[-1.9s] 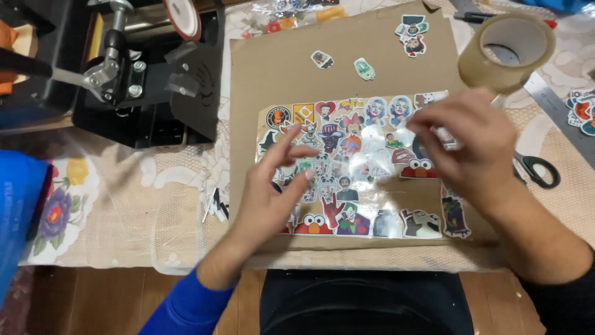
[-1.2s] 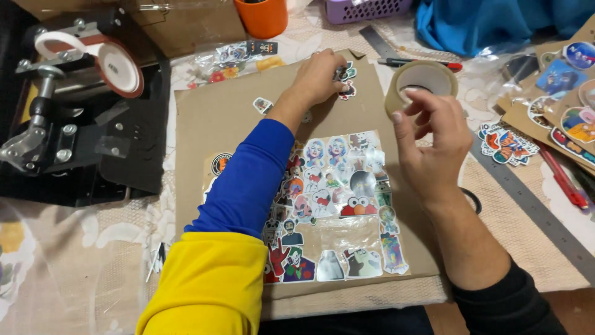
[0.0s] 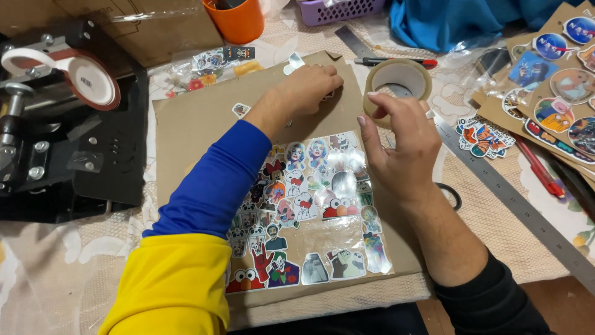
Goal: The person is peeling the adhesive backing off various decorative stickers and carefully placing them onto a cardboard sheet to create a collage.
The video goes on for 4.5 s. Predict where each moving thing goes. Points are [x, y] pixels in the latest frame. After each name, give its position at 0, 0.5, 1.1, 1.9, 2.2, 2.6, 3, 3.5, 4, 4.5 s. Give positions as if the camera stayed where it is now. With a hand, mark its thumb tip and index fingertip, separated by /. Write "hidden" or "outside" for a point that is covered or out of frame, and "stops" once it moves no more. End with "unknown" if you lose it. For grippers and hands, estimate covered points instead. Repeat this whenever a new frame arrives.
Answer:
Betty Boop sticker: [324, 91] [327, 90] [323, 124] [289, 275] [290, 279] [292, 300] [296, 297] [289, 251] [287, 245] [297, 235]
left hand: [319, 97]/[335, 89] [317, 104]/[331, 81] [316, 116]/[319, 118] [265, 264]/[289, 256] [275, 262]/[291, 260] [302, 275]/[301, 282] [304, 276]/[305, 277] [297, 244]/[294, 243] [284, 250]/[286, 240] [283, 263]/[289, 255]
right hand: [365, 113]/[370, 99] [367, 112]/[371, 97] [352, 143]/[358, 119] [307, 291]/[317, 279] [323, 268]/[314, 275] [310, 306]/[310, 293] [314, 309]/[308, 290] [310, 248]/[306, 232] [308, 242]/[304, 233] [306, 229]/[302, 204]

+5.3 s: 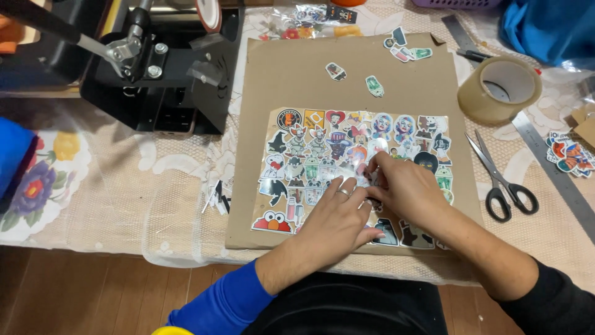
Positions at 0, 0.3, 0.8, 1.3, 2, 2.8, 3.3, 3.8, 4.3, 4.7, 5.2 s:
strip of clear tape: [205, 73] [205, 73] [208, 73] [266, 95] [391, 143] [399, 116] [400, 104] [395, 111] [392, 112] [410, 91] [404, 108]
left hand: [384, 232]/[365, 205] [350, 219]/[350, 203] [211, 84]/[207, 90] [304, 137]/[284, 130] [392, 152]/[365, 129] [376, 117]/[385, 123] [377, 105]/[378, 104] [376, 115]/[378, 72] [374, 117]/[379, 82] [373, 101]/[383, 76] [379, 115]/[380, 118]
right hand: [371, 194]/[375, 173] [388, 180]/[402, 161] [458, 175]/[466, 162] [427, 168]/[419, 156] [402, 147]/[387, 132] [433, 106]/[414, 109] [427, 101]/[422, 87] [411, 125]/[420, 101] [411, 115]/[413, 96] [436, 93]/[441, 77] [431, 108]/[431, 99]

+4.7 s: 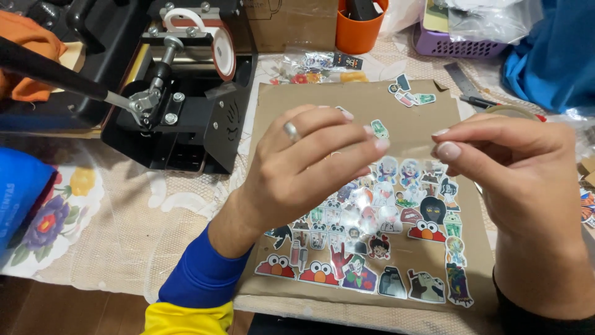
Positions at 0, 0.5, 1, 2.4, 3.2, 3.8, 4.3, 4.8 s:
strip of clear tape: [409, 149] [403, 166] [397, 161] [394, 161] [397, 162] [393, 149] [390, 137] [396, 133]
left hand: [371, 164]/[381, 142] [377, 179]/[379, 181] [370, 162]/[352, 140] [373, 159]/[374, 153] [385, 168]/[386, 152] [375, 151]/[370, 147] [377, 149]/[367, 103] [369, 138]/[374, 128]
right hand: [437, 148]/[441, 133] [431, 163]/[432, 154] [414, 169]/[425, 151] [422, 167]/[416, 173] [410, 167]/[421, 162] [406, 156]/[420, 143] [414, 142]/[421, 141] [472, 116]/[497, 72]

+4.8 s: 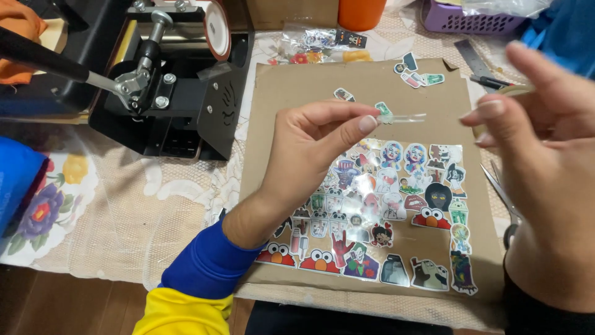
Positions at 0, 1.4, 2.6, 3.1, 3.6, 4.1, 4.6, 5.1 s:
sticker of a man in a dark shirt: [407, 63] [407, 63] [407, 63] [407, 63] [407, 63] [403, 64] [404, 50] [426, 127]
strip of clear tape: [402, 118] [432, 173] [421, 137] [420, 134] [274, 23] outside [250, 1] hidden
black-handled scissors: [511, 207] [447, 250] [423, 198] [426, 189] [506, 195] [514, 198] [527, 203] [553, 212]
left hand: [372, 123]/[378, 113] [399, 175]/[396, 166] [398, 162]/[403, 145] [392, 161]/[408, 133] [289, 92]/[249, 38] [259, 82]/[204, 23] [271, 80]/[219, 24] [372, 159]/[385, 146]
right hand: [486, 99]/[516, 49] [394, 275]/[421, 238] [398, 203]/[422, 201] [414, 199]/[432, 185] [516, 228]/[519, 216] [417, 69]/[399, 55] [416, 50]/[410, 40] [423, 144]/[422, 128]

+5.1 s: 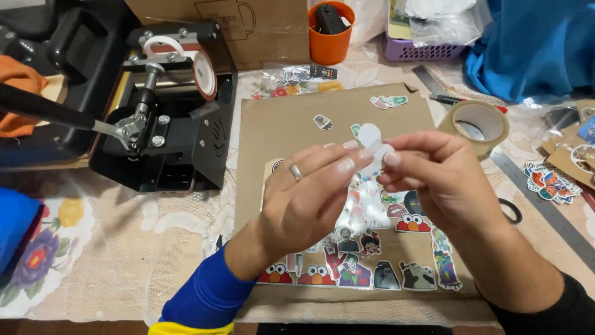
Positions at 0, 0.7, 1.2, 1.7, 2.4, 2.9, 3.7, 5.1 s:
sticker of a man in a dark shirt: [374, 149] [411, 172] [386, 192] [353, 218] [392, 243] [400, 241] [395, 244] [392, 241]
strip of clear tape: hidden hidden [324, 103] [357, 115] [402, 165] [405, 188] [409, 216] hidden
black-handled scissors: [507, 209] [507, 209] [507, 209] [507, 209] [507, 209] [507, 209] [507, 209] [451, 297]
left hand: [342, 177]/[349, 165] [372, 221]/[377, 221] [353, 182]/[310, 128] [358, 209]/[345, 111] [378, 235]/[392, 168] [371, 250]/[390, 203] [373, 265]/[400, 222] [381, 241]/[390, 233]
right hand: [388, 160]/[386, 146] [393, 180]/[386, 166] [396, 186]/[391, 171] [380, 202]/[370, 192] [387, 238]/[386, 231] [399, 237]/[399, 227] [397, 242]/[404, 232] [410, 318]/[419, 278]

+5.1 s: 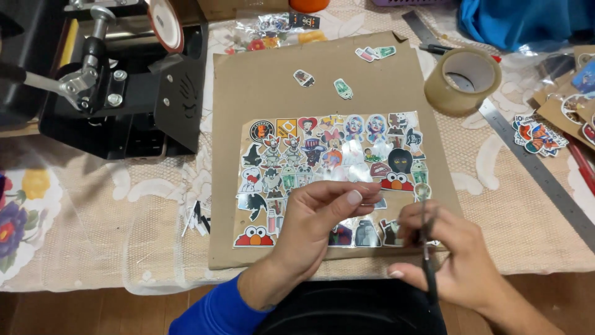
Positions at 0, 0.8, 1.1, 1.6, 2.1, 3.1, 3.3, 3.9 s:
black-handled scissors: [427, 247] [398, 230] [377, 213] [408, 194] [451, 169] hidden hidden [457, 151]
brown drink cup sticker: [304, 78] [304, 78] [304, 78] [304, 78] [304, 78] [303, 82] [310, 91] [356, 187]
left hand: [360, 196]/[370, 187] [362, 196]/[373, 186] [357, 198]/[355, 185] [343, 192]/[333, 176] [272, 187]/[256, 168] [275, 190]/[254, 168] [279, 188]/[258, 167] [337, 240]/[325, 244]
right hand: [388, 271]/[400, 233] [368, 242]/[396, 242] [369, 225]/[386, 219] [396, 215]/[415, 191] [451, 155]/[433, 133] [306, 93]/[310, 78] [316, 92]/[313, 92] [387, 212]/[373, 203]

